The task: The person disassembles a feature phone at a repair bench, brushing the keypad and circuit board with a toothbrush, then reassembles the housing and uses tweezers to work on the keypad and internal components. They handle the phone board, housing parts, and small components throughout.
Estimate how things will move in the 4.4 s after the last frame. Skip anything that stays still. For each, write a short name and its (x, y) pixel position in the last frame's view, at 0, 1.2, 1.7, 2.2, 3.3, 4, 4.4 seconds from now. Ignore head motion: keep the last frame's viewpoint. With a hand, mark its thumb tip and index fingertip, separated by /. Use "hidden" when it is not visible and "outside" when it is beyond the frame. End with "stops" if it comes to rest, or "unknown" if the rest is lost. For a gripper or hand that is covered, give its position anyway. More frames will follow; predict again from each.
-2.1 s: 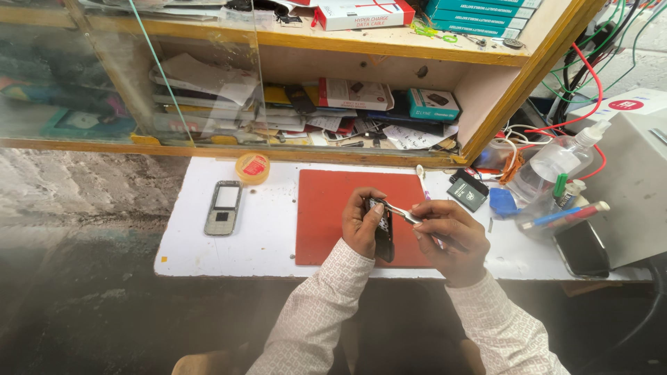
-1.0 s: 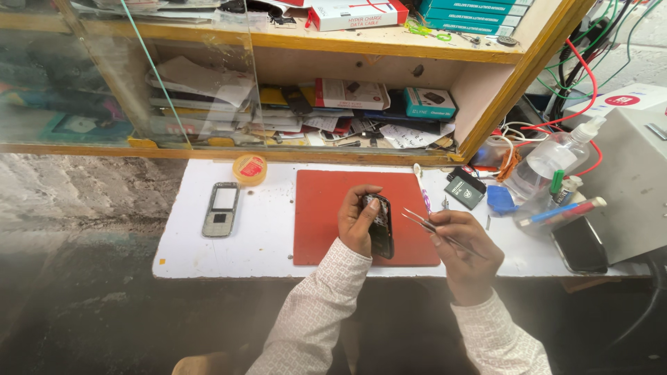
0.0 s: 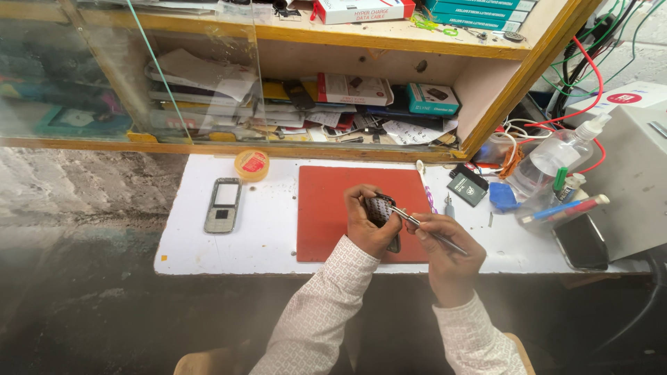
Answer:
metal tweezers: (427, 229) (433, 222) (418, 221) (420, 216) (432, 220) stops
right hand: (421, 233)/(422, 225) (421, 222)/(425, 214) (408, 221)/(408, 214) (414, 219)/(411, 210) (434, 218)/(437, 215) stops

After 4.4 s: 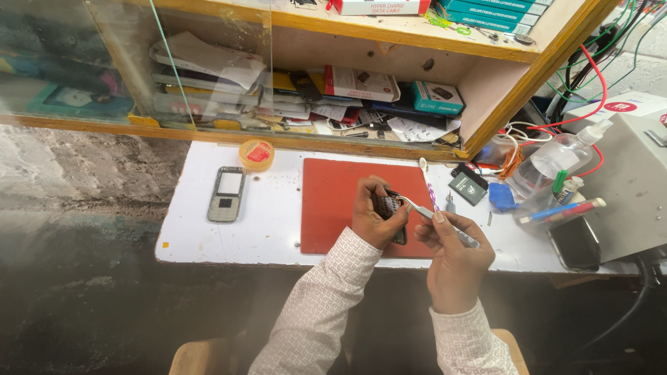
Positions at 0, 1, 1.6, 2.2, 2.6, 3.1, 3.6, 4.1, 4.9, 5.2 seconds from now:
metal tweezers: (438, 219) (440, 217) (444, 218) (435, 224) (462, 221) (439, 230) (437, 229) (438, 228) (451, 218) (445, 226)
right hand: (441, 217)/(442, 215) (444, 214)/(445, 211) (448, 216)/(448, 213) (436, 231)/(441, 222) (459, 226)/(466, 214) (439, 236)/(446, 229) (436, 233)/(439, 229) (440, 231)/(439, 227) (455, 229)/(459, 219) (448, 231)/(451, 224)

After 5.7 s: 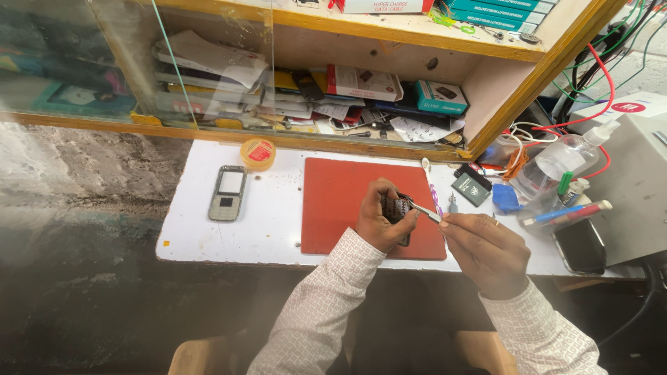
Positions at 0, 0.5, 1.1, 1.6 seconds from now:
metal tweezers: (444, 223) (443, 223) (455, 218) (459, 211)
right hand: (444, 229)/(446, 222) (445, 231)/(445, 222) (457, 228)/(456, 224) (464, 218)/(461, 202)

